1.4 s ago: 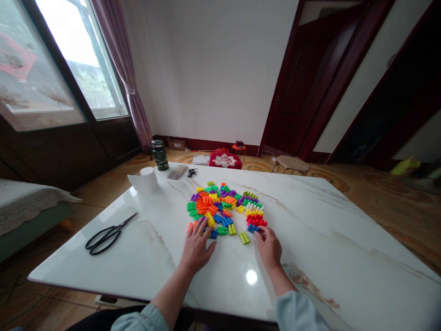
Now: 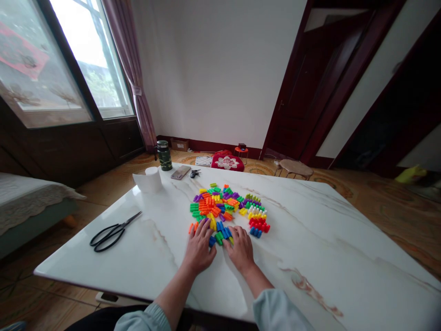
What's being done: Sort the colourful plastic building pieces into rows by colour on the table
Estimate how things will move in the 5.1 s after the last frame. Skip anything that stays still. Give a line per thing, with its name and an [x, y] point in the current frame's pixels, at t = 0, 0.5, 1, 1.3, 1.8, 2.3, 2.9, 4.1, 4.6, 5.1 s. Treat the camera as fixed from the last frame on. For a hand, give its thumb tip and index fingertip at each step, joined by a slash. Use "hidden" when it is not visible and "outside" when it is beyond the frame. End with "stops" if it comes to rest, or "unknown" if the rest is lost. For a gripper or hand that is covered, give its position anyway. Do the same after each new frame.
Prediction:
blue building piece: [226, 234] [226, 238] [230, 237] [228, 237] [232, 234] [276, 234] [265, 234] stops
lime building piece: [232, 240] hidden hidden hidden hidden [244, 245] [244, 245] [231, 241] stops
blue building piece: [212, 242] [212, 242] [212, 242] [212, 242] [212, 242] [212, 242] [212, 242] [214, 246] [213, 246] [211, 233]
left hand: [212, 244]/[216, 232] [212, 244]/[217, 232] [211, 244]/[216, 232] [211, 244]/[216, 232] [211, 245]/[216, 232] [211, 244]/[216, 232] [211, 245]/[216, 232] [217, 252]/[222, 235] [214, 252]/[218, 232] [216, 235]/[216, 231]
right hand: [226, 239]/[228, 228] [226, 243]/[224, 230] [230, 240]/[227, 227] [226, 240]/[224, 231] [234, 236]/[232, 228] [280, 235]/[278, 230] [271, 235]/[270, 231] [228, 252]/[227, 241] stops

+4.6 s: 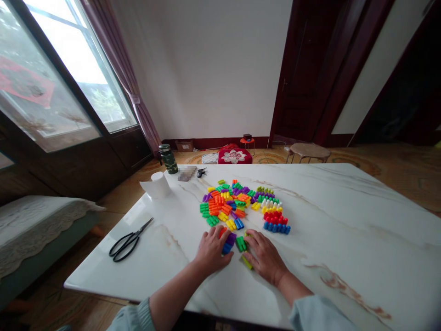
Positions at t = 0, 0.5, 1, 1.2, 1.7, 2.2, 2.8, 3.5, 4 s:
blue building piece: [226, 248] [223, 235] [218, 238] [219, 235] [230, 229] [220, 222] [207, 306] hidden hidden
lime building piece: hidden hidden [215, 229] [214, 227] [231, 235] [240, 249] [241, 250] [242, 251] [238, 243]
blue building piece: hidden hidden hidden hidden [240, 240] [244, 246] [250, 256] [249, 256] [249, 250]
purple building piece: [231, 239] [232, 232] [234, 233] [234, 232] [198, 247] stops
left hand: [230, 253]/[231, 232] [229, 235]/[229, 231] [220, 215]/[223, 214] [217, 213]/[223, 213] [225, 217]/[230, 217] [230, 220]/[226, 215] [242, 239]/[242, 237] [246, 251]/[242, 239] [242, 242]/[238, 237]
right hand: [244, 252]/[242, 240] [244, 252]/[242, 241] [245, 251]/[243, 241] [244, 251]/[242, 241] [241, 242]/[241, 235] [241, 247]/[241, 247] [243, 250]/[245, 249] [245, 262]/[246, 254] [249, 252]/[252, 259]

